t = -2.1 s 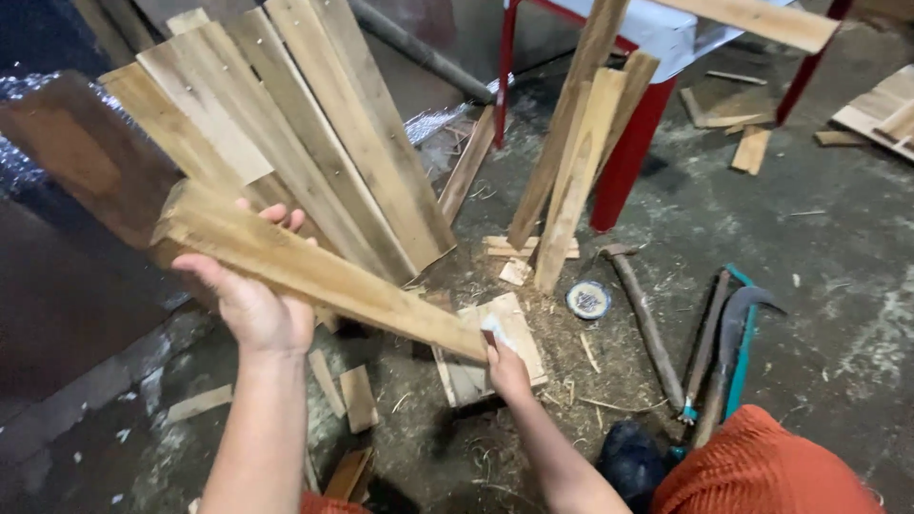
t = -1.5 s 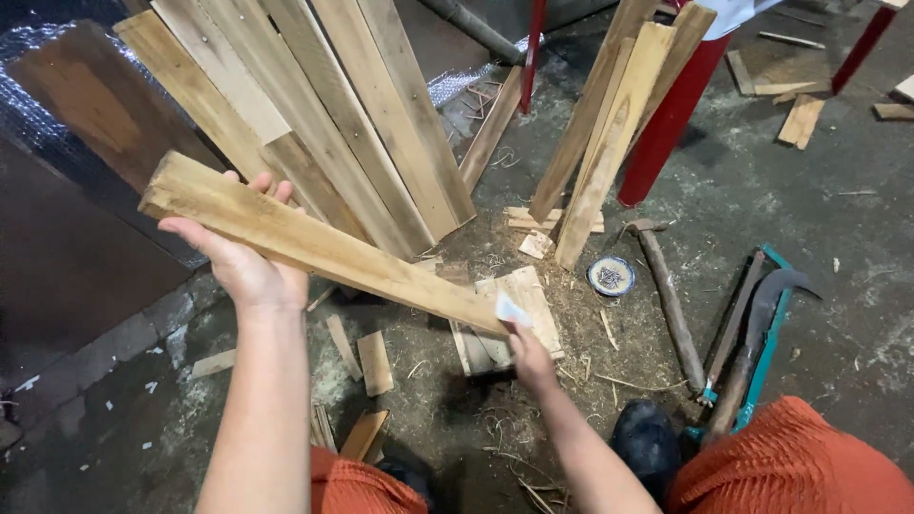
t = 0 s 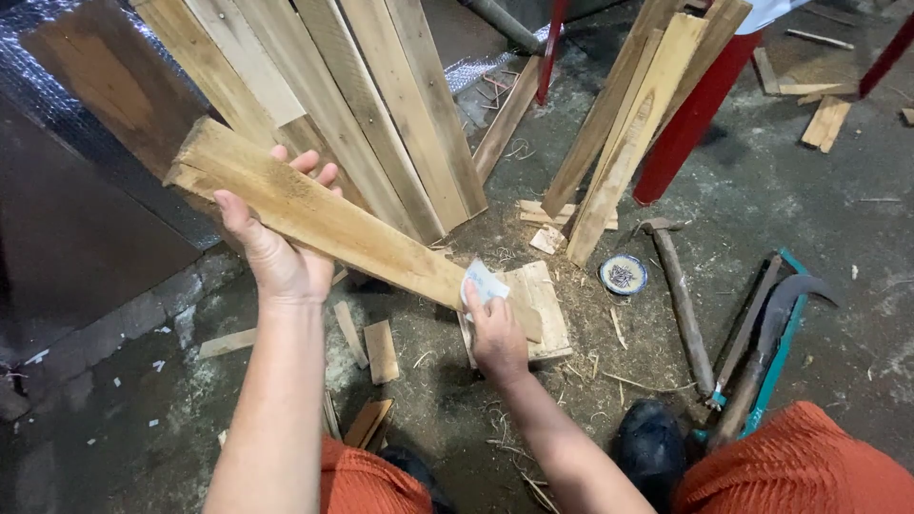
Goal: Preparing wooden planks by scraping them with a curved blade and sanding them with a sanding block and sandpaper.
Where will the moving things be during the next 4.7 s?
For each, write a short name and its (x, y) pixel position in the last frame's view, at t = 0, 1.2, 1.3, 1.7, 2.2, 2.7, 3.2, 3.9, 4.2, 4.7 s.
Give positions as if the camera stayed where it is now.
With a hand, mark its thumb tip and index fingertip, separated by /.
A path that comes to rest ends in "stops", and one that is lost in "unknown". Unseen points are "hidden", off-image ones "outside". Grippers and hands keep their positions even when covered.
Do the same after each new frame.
long light-brown wooden plank: (343, 233) (346, 236) (348, 235) (349, 238) (334, 243) (339, 245) (351, 236) (357, 248) (341, 245) (390, 274)
folded maroon sandpaper with white backing: (483, 287) (522, 311) (492, 285) (471, 290) (548, 321) (514, 300) (458, 287) (463, 288) (514, 317) (249, 183)
left hand: (210, 194)/(279, 147) (216, 202)/(292, 150) (219, 201)/(297, 149) (210, 205)/(291, 148) (197, 213)/(278, 155) (206, 224)/(280, 172) (240, 225)/(295, 164) (236, 215)/(276, 171) (139, 236)/(233, 157) (151, 196)/(216, 124)
right hand: (480, 316)/(468, 284) (498, 332)/(496, 314) (476, 321)/(469, 288) (460, 320)/(460, 288) (526, 333)/(525, 322) (508, 322)/(507, 285) (455, 326)/(455, 273) (465, 330)/(456, 283) (508, 335)/(505, 300) (259, 265)/(229, 181)

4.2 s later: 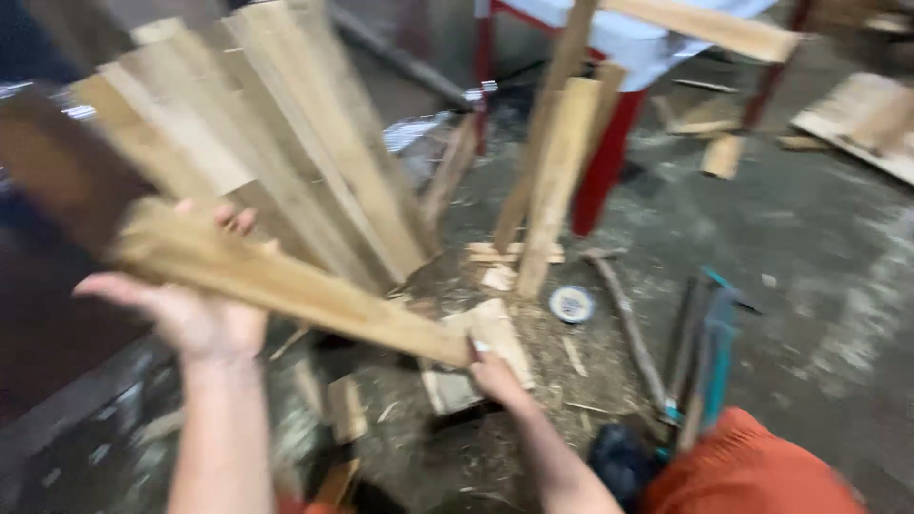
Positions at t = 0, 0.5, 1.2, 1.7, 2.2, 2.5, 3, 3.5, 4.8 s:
long light-brown wooden plank: (293, 288) (343, 312) (316, 263) (179, 245) (183, 260) (182, 244) (350, 236) (285, 275) (214, 209)
folded maroon sandpaper with white backing: (477, 348) (199, 237) (469, 340) (502, 305) (499, 313) (497, 308) (463, 310) (271, 192) (491, 295)
left hand: (87, 295)/(183, 215) (100, 257)/(165, 187) (382, 279)/(367, 265) (276, 250)/(296, 235) (218, 249)/(252, 234) (225, 239)/(256, 222) (381, 260)/(398, 248) (160, 243)/(240, 185) (307, 234)/(330, 215)
right hand: (472, 366)/(467, 333) (210, 312)/(179, 237) (455, 353)/(456, 339) (483, 324)/(486, 315) (480, 327)/(478, 319) (480, 327)/(486, 316) (454, 318)/(453, 314) (269, 266)/(266, 192) (471, 321)/(470, 320)

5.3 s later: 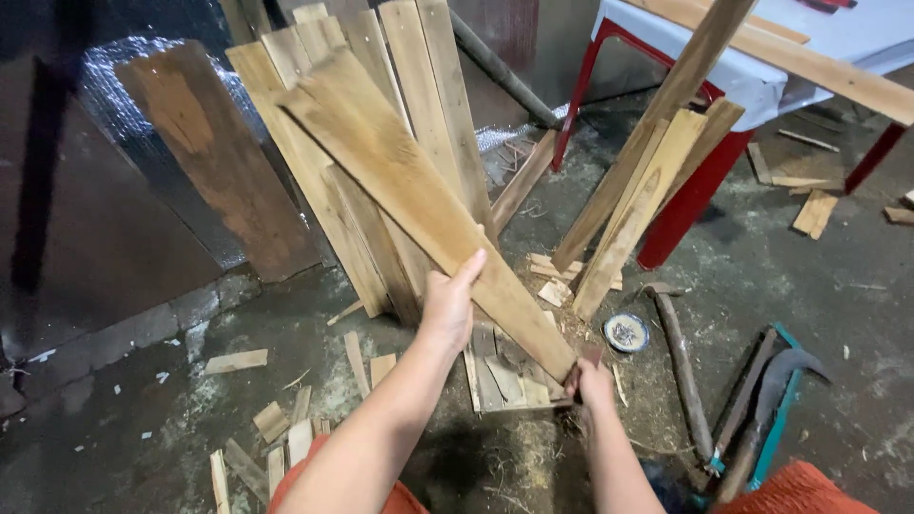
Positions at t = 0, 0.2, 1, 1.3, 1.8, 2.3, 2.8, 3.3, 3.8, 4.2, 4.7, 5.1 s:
long light-brown wooden plank: (426, 214) (472, 230) (451, 236) (431, 233) (402, 253) (372, 231) (414, 268) (396, 272) (392, 254) (410, 271) (413, 229) (372, 223)
folded maroon sandpaper with white backing: (583, 371) (581, 327) (542, 319) (517, 296) (561, 358) (579, 360) (475, 283) (451, 278) (417, 213) (534, 375) (511, 329) (511, 316)
left hand: (487, 247)/(471, 240) (515, 276)/(498, 257) (433, 216)/(417, 232) (449, 239)/(395, 221) (435, 244)/(359, 239) (403, 229)/(346, 202) (300, 226)/(362, 154) (255, 221)/(292, 151) (302, 221)/(337, 143) (281, 219)/(328, 139) (437, 246)/(446, 234) (370, 227)/(415, 213)
right hand: (580, 357)/(571, 373) (577, 324)/(572, 330) (533, 332)/(534, 334) (511, 316)/(503, 328) (543, 367)/(543, 366) (567, 359)/(569, 363) (472, 300)/(467, 297) (445, 310)/(443, 269) (409, 263)/(409, 207) (527, 376)/(523, 372) (494, 347)/(496, 328) (496, 333)/(497, 316)

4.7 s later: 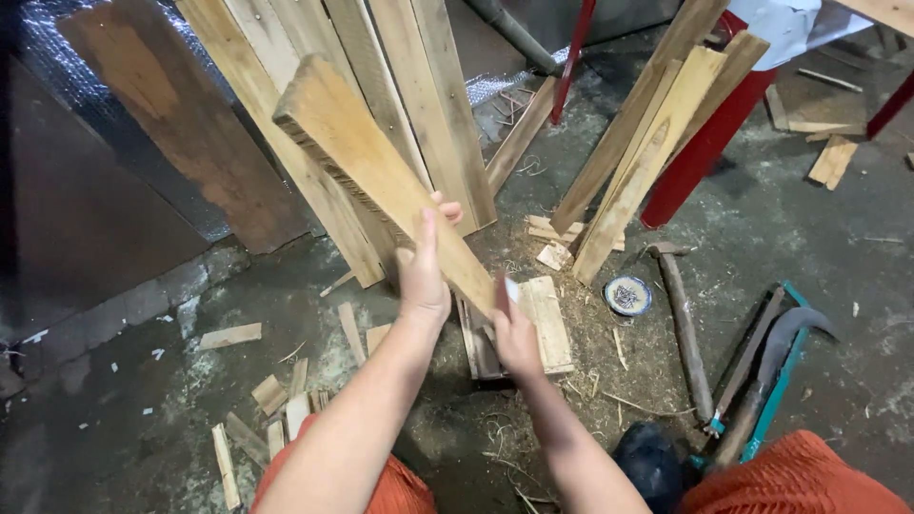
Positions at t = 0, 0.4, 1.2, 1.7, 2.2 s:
long light-brown wooden plank: (393, 193) (344, 188) (270, 184) (246, 168) (348, 106)
folded maroon sandpaper with white backing: (506, 296) (505, 282) (546, 297) (554, 331) (573, 326)
left hand: (419, 211)/(431, 196) (341, 193)/(393, 174) (252, 179)/(316, 158) (273, 174)/(238, 175) (355, 101)/(343, 100)
right hand: (487, 315)/(490, 295) (489, 301)/(490, 282) (523, 319)/(527, 302) (548, 336)/(544, 345) (572, 331)/(565, 340)

